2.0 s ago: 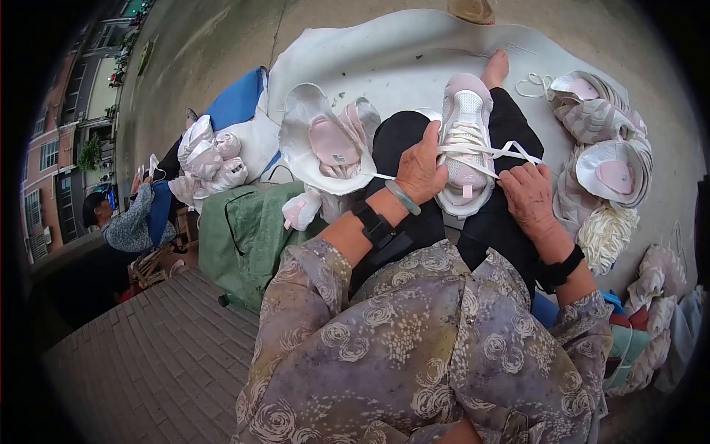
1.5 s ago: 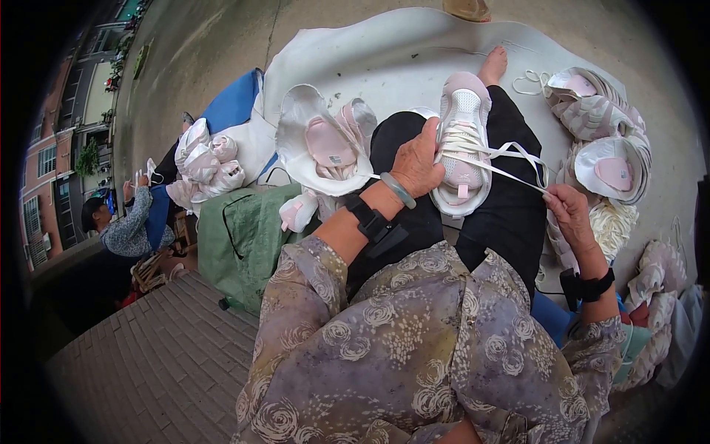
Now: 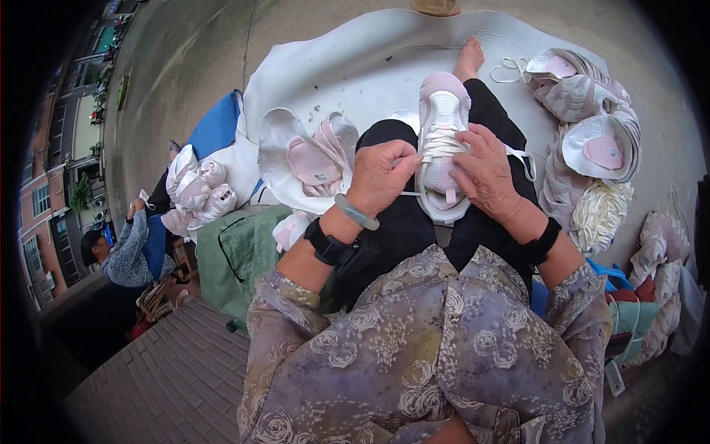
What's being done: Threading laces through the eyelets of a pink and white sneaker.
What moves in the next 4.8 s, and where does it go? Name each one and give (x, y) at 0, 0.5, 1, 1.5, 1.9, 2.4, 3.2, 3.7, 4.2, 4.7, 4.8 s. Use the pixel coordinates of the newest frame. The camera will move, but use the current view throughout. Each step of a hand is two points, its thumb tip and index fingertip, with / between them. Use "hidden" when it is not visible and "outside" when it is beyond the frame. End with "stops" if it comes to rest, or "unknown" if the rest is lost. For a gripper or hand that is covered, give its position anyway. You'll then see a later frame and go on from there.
white shoelace: (442, 142) (443, 144) (442, 142) (443, 142) (443, 138) (444, 136) (452, 148) (458, 150) (464, 149) (469, 153) (469, 153)
left hand: (418, 159)/(414, 161) (431, 171)/(429, 169) (433, 168)/(430, 167) (439, 166)/(436, 164) (440, 164)/(436, 161) (437, 159)/(434, 152) (428, 162)/(437, 135) (430, 162)/(450, 137) (451, 166)/(453, 159) (458, 157)/(455, 157) (458, 159)/(455, 159)
right hand: (461, 173)/(460, 161) (465, 174)/(464, 161) (463, 171)/(461, 157) (465, 169)/(462, 154) (464, 167)/(461, 152) (457, 159)/(456, 151) (499, 175)/(501, 164) (555, 189)/(556, 185) (523, 185)/(533, 169) (466, 181)/(476, 158) (468, 179)/(478, 159)

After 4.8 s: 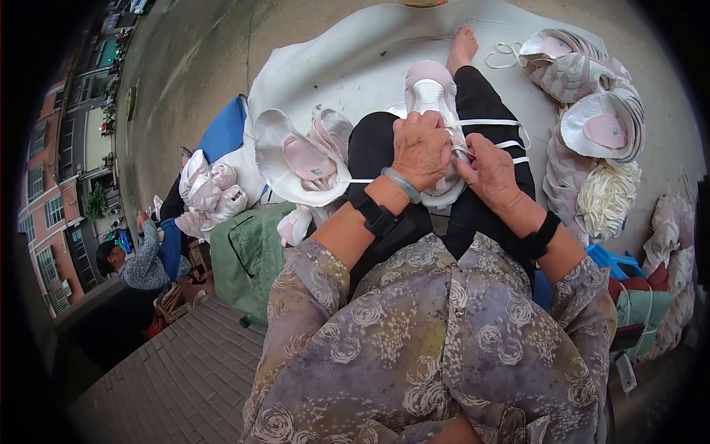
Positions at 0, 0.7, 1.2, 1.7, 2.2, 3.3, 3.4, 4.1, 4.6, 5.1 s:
white shoelace: (458, 139) (458, 135) (431, 135) (432, 134) (431, 137) (431, 133) (431, 135) (431, 136) (432, 138) (422, 136)
left hand: (446, 146)/(444, 146) (457, 152)/(454, 148) (272, 191)/(270, 192) (407, 158)/(406, 145) (392, 164)/(387, 164) (420, 170)/(411, 170) (423, 171)/(414, 171) (396, 163)/(393, 164) (382, 193)/(381, 196) (389, 199)/(381, 199)
right hand: (459, 165)/(468, 145) (465, 161)/(463, 143) (465, 164)/(462, 140) (465, 145)/(467, 141) (461, 137)/(457, 138) (457, 136)/(460, 132) (455, 132)/(458, 128) (447, 152)/(450, 130) (458, 157)/(456, 124) (416, 153)/(412, 158)

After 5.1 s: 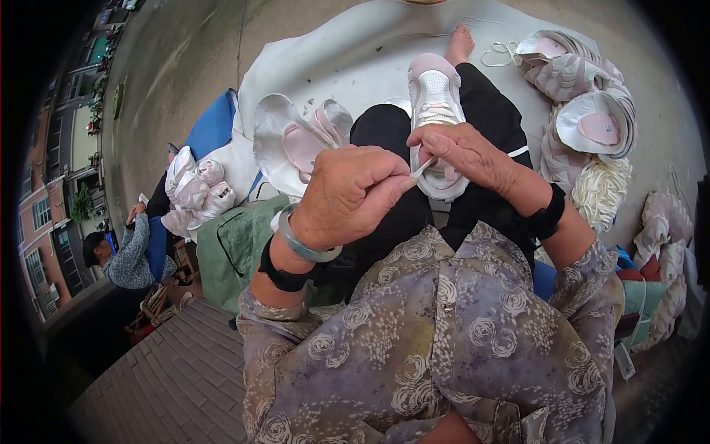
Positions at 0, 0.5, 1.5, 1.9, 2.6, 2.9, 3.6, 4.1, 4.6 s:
white shoelace: (437, 122) (449, 125) (444, 122) (443, 124) (443, 124) (443, 125) (452, 122) (447, 118) (440, 120)
left hand: (406, 183)/(397, 183) (409, 144)/(409, 143) (473, 166)/(475, 163) (470, 176)/(470, 173) (453, 180)/(456, 176) (454, 181)/(456, 177) (450, 132)/(446, 131) (446, 127)/(442, 127) (463, 166)/(466, 160)

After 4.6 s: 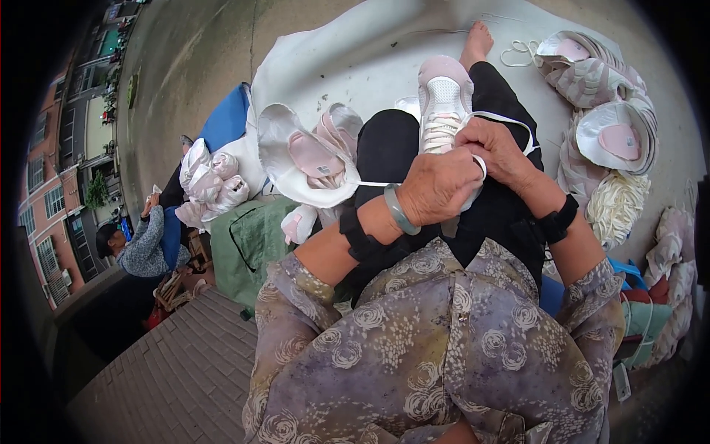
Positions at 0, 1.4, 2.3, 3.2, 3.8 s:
left hand: (470, 183)/(474, 177) (433, 152)/(427, 141) (439, 143)/(431, 145) (430, 139)/(418, 142) (415, 114)/(420, 110)
right hand: (464, 152)/(460, 146) (517, 152)/(519, 141) (469, 148)/(477, 145) (470, 139)/(481, 138) (464, 122)/(461, 119)

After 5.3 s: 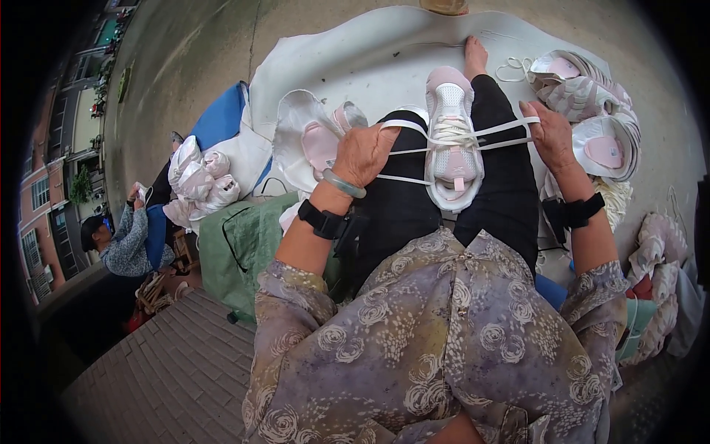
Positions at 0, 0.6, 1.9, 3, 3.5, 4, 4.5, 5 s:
white shoelace: (453, 133) (451, 134) (497, 155) (452, 135) (453, 133) stops
left hand: (397, 128)/(382, 144) (338, 144)/(328, 150) (497, 140)/(489, 138) (180, 129)/(178, 129) (168, 137)/(169, 134) (419, 148)/(419, 150) (435, 163)/(439, 157) (440, 153)/(440, 148)
right hand: (531, 100)/(520, 110) (577, 129)/(581, 132) (649, 312)/(644, 297) (656, 205)/(655, 193) (638, 199)/(637, 190) (546, 154)/(543, 155) (481, 159)/(474, 152) (466, 158)/(465, 148)

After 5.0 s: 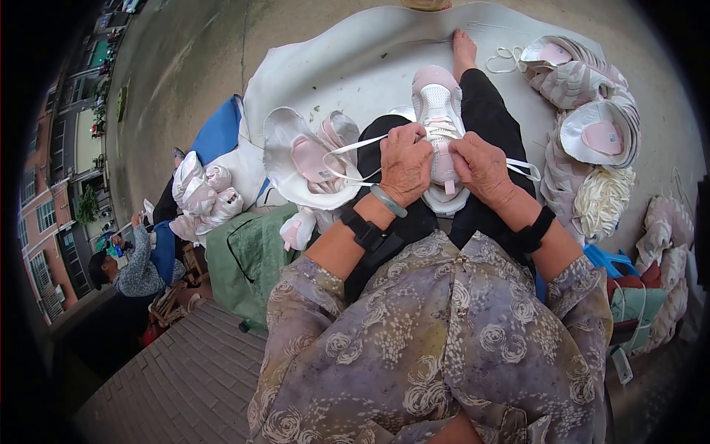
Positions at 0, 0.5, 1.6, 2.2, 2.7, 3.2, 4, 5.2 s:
white shoelace: (440, 130) (441, 129) (444, 137) (475, 139) (444, 127) (440, 127) (439, 131) (441, 140)
left hand: (430, 156)/(429, 151) (431, 156)/(432, 149) (411, 147)/(408, 140) (470, 147)/(470, 136) (427, 92)/(435, 99) (418, 90)/(428, 96) (433, 161)/(429, 152) (407, 161)/(408, 158)
right hand: (457, 158)/(455, 148) (456, 154)/(451, 144) (484, 164)/(484, 158) (601, 127)/(601, 118) (475, 150)/(469, 141) (457, 146)/(457, 142) (453, 149)/(452, 143) (485, 160)/(490, 157)

